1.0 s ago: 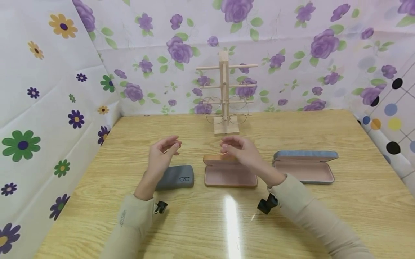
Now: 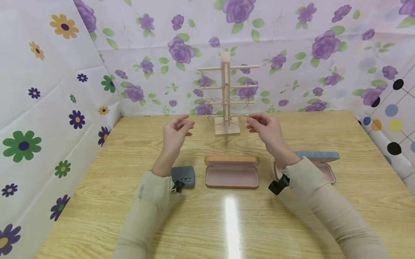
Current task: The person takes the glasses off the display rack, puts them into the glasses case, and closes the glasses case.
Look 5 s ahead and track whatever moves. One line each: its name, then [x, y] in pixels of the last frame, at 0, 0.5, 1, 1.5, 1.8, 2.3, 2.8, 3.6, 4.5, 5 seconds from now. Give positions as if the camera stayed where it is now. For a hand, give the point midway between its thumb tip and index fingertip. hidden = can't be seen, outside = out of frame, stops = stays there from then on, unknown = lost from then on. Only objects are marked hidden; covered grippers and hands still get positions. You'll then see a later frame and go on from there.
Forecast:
gold wire-frame glasses: [226, 101] [226, 101] [226, 101] [226, 101] [226, 100] [226, 100] [227, 103] [227, 115] [229, 127] [229, 135]
left hand: [189, 119] [192, 110] [196, 101] [201, 100] [200, 99] [198, 99] [197, 101] [196, 112] [197, 121] [198, 126]
right hand: [245, 118] [250, 106] [249, 97] [245, 97] [245, 97] [246, 97] [248, 99] [250, 109] [253, 124] [253, 130]

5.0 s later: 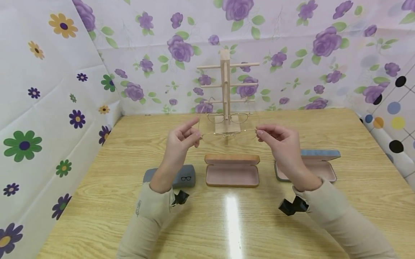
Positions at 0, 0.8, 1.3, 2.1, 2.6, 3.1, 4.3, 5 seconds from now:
gold wire-frame glasses: [228, 134] [228, 138] [228, 139] [228, 140] [229, 141] [229, 141] [228, 144] [230, 147]
left hand: [198, 125] [202, 130] [204, 131] [208, 134] [209, 136] [211, 138] [210, 142] [211, 144]

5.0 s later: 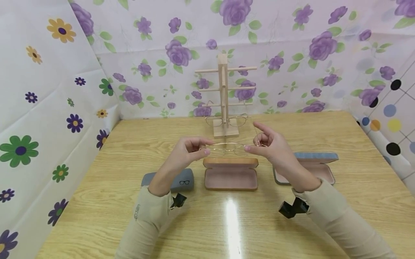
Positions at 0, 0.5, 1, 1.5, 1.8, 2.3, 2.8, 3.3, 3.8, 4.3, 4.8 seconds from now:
right hand: [246, 133] [245, 133] [243, 133] [242, 135] [240, 137] [238, 139] [237, 141] [236, 144] [235, 146] stops

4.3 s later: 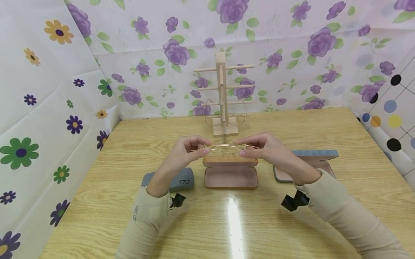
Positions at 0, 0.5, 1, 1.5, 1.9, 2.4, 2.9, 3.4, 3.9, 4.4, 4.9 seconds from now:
gold wire-frame glasses: [228, 151] [229, 152] [229, 155] [227, 158] [228, 161] [229, 165] [229, 169] [229, 172] [230, 174] stops
left hand: [207, 148] [207, 149] [206, 150] [204, 153] [205, 156] [207, 160] [209, 163] [208, 168] [209, 169] [209, 171] [209, 173]
right hand: [234, 147] [236, 147] [240, 149] [243, 151] [245, 154] [246, 158] [245, 162] [245, 167] [246, 170] stops

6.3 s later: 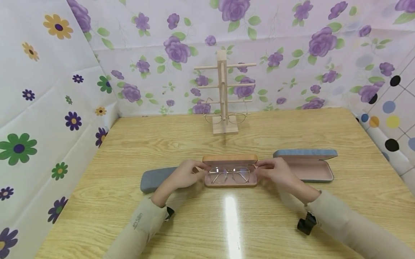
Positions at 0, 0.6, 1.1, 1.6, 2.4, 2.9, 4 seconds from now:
left hand: [206, 169] [202, 159] [209, 155] [209, 157] [209, 163] [209, 168] [206, 163]
right hand: [252, 167] [254, 154] [247, 154] [247, 156] [247, 161] [248, 166] [251, 166]

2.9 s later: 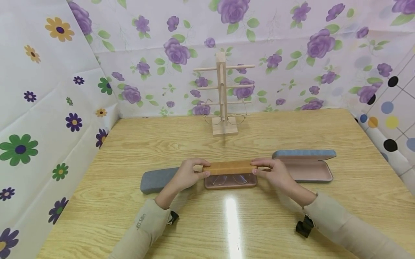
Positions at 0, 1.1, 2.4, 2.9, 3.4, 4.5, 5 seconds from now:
left hand: [209, 169] [205, 163] [200, 126] [197, 117] [199, 114] stops
right hand: [247, 167] [250, 166] [248, 122] [246, 115] [244, 113] stops

